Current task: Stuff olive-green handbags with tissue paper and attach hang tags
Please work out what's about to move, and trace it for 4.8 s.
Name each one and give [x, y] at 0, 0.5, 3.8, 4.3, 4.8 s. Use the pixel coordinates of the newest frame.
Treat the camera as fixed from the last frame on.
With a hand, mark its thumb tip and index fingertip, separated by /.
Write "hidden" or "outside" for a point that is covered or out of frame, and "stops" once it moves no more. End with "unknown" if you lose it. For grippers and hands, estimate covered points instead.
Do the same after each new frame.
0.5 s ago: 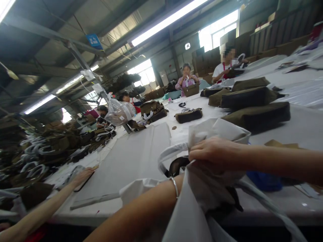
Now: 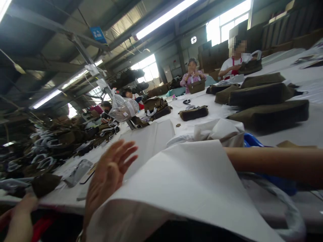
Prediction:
olive-green handbag: [207, 196] [203, 198] [181, 187] [172, 188] [197, 180]
crumpled white tissue paper: [200, 167] [191, 159] [200, 157] [209, 152] [220, 146]
left hand: [114, 174]/[122, 146] [180, 180]/[184, 165] [169, 183]/[180, 175] [165, 173]/[174, 172] [208, 164]/[209, 145]

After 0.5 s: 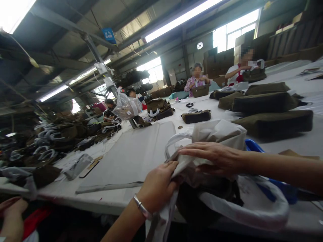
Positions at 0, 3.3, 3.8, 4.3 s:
olive-green handbag: [204, 195] [181, 186] [174, 185] [198, 179]
crumpled white tissue paper: [194, 158] [203, 158] [212, 153] [223, 148]
left hand: [182, 177]/[187, 163] [171, 179]/[182, 173] [167, 171]/[176, 170] [211, 164]/[212, 146]
right hand: [196, 172]/[179, 157] [206, 200]/[189, 189] unknown

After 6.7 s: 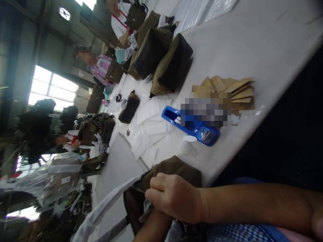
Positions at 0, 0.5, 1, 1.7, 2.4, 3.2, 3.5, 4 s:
olive-green handbag: [169, 185] [171, 215] [167, 225] outside outside outside outside outside
crumpled white tissue paper: [159, 218] [154, 197] outside hidden hidden hidden hidden hidden
left hand: [160, 189]/[167, 189] [164, 205]/[163, 180] [159, 206]/[162, 197] [166, 196]/[166, 189] outside outside outside outside
right hand: [151, 193]/[156, 201] [157, 180]/[159, 175] [158, 181]/[156, 166] [167, 201]/[164, 179] [162, 173]/[174, 164] [163, 238]/[144, 240] [136, 240]/[134, 228] outside

